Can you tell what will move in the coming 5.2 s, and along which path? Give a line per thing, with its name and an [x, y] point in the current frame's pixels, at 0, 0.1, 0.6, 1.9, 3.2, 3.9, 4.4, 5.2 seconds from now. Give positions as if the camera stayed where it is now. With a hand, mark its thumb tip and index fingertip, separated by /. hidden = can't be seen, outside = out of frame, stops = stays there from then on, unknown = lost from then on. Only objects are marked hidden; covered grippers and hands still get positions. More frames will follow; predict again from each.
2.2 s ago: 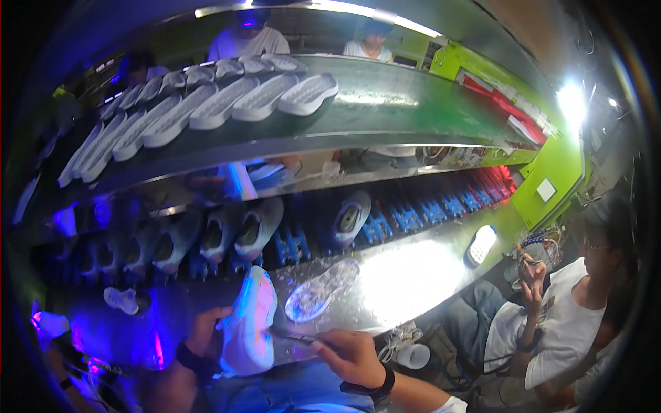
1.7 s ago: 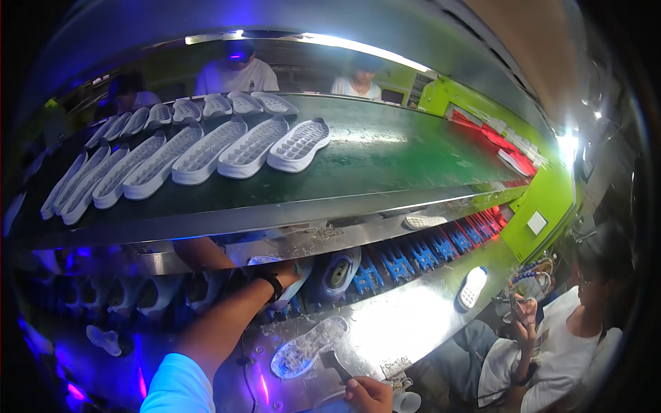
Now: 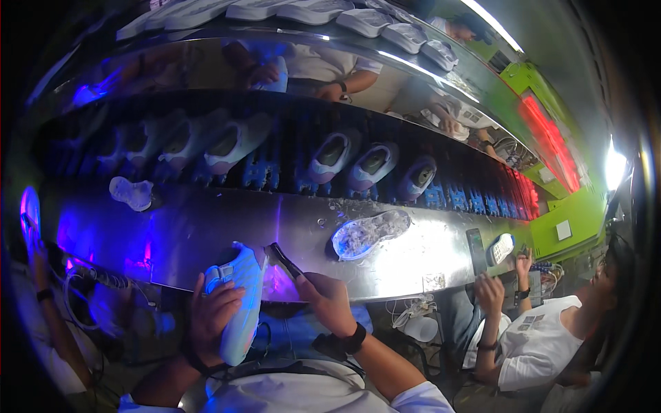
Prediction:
black-handled glue brush: [288, 265] [283, 270] [277, 284] [320, 300] [255, 258] [254, 273] [249, 296] [258, 304]
white and pink shoe upper: [238, 303] [236, 305] [232, 312] [256, 268] [207, 203] [197, 269] [181, 261] [184, 248]
left hand: [249, 327]/[238, 303] [250, 330]/[236, 308] [246, 330]/[230, 313] [267, 288]/[265, 237] [209, 244]/[208, 186] [201, 283]/[202, 227] [184, 272]/[191, 219] [177, 228]/[191, 208]
right hand: [300, 279]/[301, 287] [297, 285]/[295, 290] [295, 301]/[294, 300] [349, 318]/[350, 299] [267, 275]/[270, 268] [273, 288]/[275, 282] [267, 311]/[271, 304] [287, 322]/[289, 305]

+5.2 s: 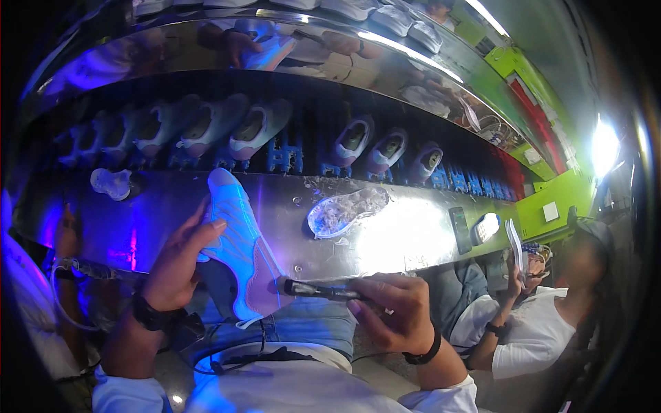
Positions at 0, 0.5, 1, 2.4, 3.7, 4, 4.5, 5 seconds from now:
black-handled glue brush: [322, 292] [318, 269] [307, 258] [262, 246] [297, 233] [262, 238] [222, 236] [205, 250]
white and pink shoe upper: [244, 248] [243, 258] [234, 263] [228, 243] [297, 137] stops
white and pink shoe upper: [207, 127] [207, 127] [207, 127] [207, 127] [204, 140] [162, 176] [152, 261] [146, 264]
left hand: [218, 225]/[223, 200] [214, 225]/[236, 229] [200, 236]/[235, 246] [205, 224]/[224, 233] [194, 127]/[202, 128] [180, 189]/[172, 157] [185, 283]/[166, 255] [179, 287]/[161, 267]
right hand: [354, 304]/[354, 288] [359, 278]/[358, 257] [348, 268]/[346, 242] [285, 261]/[292, 256] [303, 254]/[299, 255] [268, 255]/[270, 258] [231, 248]/[236, 255] [215, 261]/[217, 271]

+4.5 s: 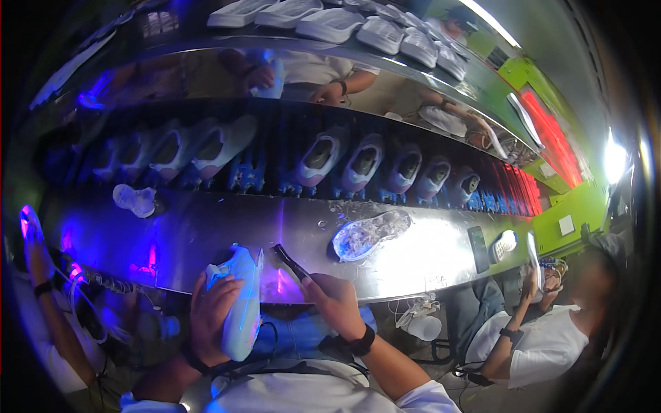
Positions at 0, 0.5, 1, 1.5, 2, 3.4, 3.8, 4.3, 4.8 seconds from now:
black-handled glue brush: [292, 266] [273, 282] [275, 308] [282, 335] [312, 318] [255, 242] [247, 227] [241, 244] [244, 254]
white and pink shoe upper: [239, 301] [226, 305] [227, 305] [231, 303] [247, 282] [212, 201] [203, 199] [197, 194] [189, 194]
left hand: [254, 321]/[238, 291] [245, 326]/[228, 306] [243, 324]/[229, 305] [250, 316]/[237, 288] [262, 306]/[255, 254] [227, 248]/[229, 201] [221, 247]/[225, 198] [211, 242]/[218, 197] [198, 232]/[195, 182]
right hand: [307, 279]/[307, 286] [288, 295]/[285, 304] [292, 320]/[291, 322] [300, 348]/[298, 338] [327, 337]/[328, 324] [265, 256]/[265, 244] [257, 245]/[260, 233] [250, 258]/[251, 247] [253, 268]/[255, 264]

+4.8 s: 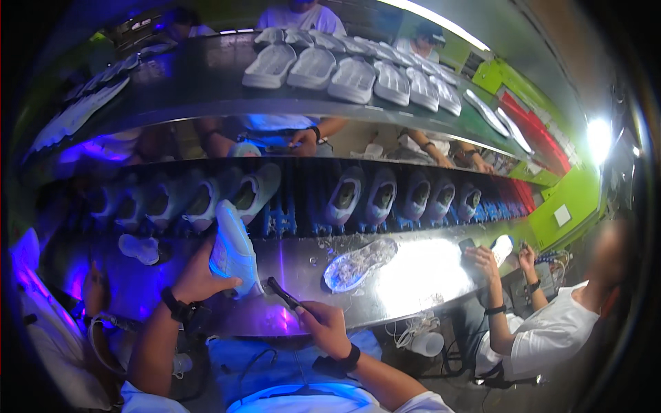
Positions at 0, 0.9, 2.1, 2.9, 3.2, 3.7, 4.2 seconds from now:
black-handled glue brush: [286, 297] [293, 302] [297, 324] [281, 309] [277, 303] [281, 308] [258, 313]
white and pink shoe upper: [234, 251] [247, 316] [235, 305] [228, 319] [224, 313] [217, 311] [233, 295]
left hand: [239, 283]/[228, 234] [239, 329]/[234, 280] [209, 280]/[222, 277] [206, 314]/[239, 333] [205, 315]/[235, 339] [213, 317]/[240, 338] [207, 279]/[228, 286]
right hand: [298, 310]/[297, 305] [309, 318]/[309, 309] [330, 335]/[327, 317] [319, 312]/[313, 290] [309, 310]/[305, 290] [304, 315]/[302, 305] [281, 319]/[287, 313]

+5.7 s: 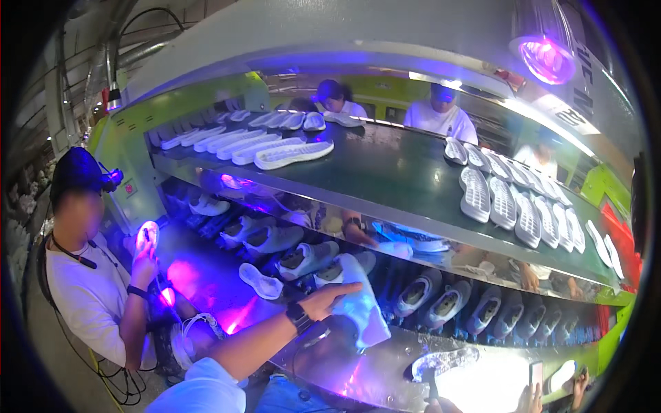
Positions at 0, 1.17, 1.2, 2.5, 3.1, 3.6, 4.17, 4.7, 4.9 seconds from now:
black-handled glue brush: [433, 388] [353, 386] [352, 387] [388, 404] [373, 369] [357, 361] [342, 368] [346, 367] [349, 377]
white and pink shoe upper: [359, 305] [318, 388] [318, 388] [353, 374] [356, 346] [351, 328] [328, 316] [307, 362] [307, 363]
left hand: [360, 290]/[365, 289] [313, 404]/[312, 390] [312, 404]/[312, 390] [338, 397]/[357, 356] [336, 368]/[352, 336] [331, 362]/[346, 331] [310, 344]/[320, 300] [299, 372]/[307, 334] [299, 378]/[309, 334]
right hand: [434, 403]/[428, 400] [360, 398]/[358, 399] [359, 400]/[357, 401] outside/[406, 408] [386, 381]/[385, 372] [365, 371]/[365, 363] [349, 381]/[353, 377] [353, 384]/[357, 380] [353, 393]/[358, 388]

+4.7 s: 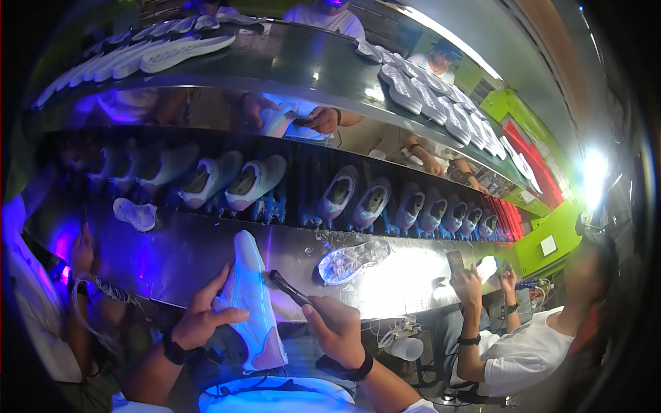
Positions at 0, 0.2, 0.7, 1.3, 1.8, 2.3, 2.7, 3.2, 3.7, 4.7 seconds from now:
black-handled glue brush: [291, 291] [300, 303] [293, 330] [303, 333] [301, 315] [290, 301] [283, 301] [275, 304] [280, 303] [308, 284]
white and pink shoe upper: [253, 304] [255, 307] [242, 299] [237, 291] [239, 305] [231, 309] [220, 301] [214, 300] [209, 305] [295, 190]
left hand: [246, 315]/[233, 264] [250, 325]/[237, 265] [232, 309]/[224, 256] [221, 280]/[225, 251] [215, 284]/[224, 275] [197, 280]/[234, 307] [197, 286]/[228, 311] [203, 304]/[227, 329] [201, 302]/[224, 320] [302, 197]/[307, 174]
right hand: [308, 309]/[308, 303] [313, 320]/[315, 312] [313, 343]/[313, 332] [329, 343]/[328, 330] [332, 324]/[333, 306] [322, 309]/[321, 289] [315, 309]/[316, 290] [300, 312]/[299, 296] [293, 315]/[294, 306] [319, 298]/[314, 307]

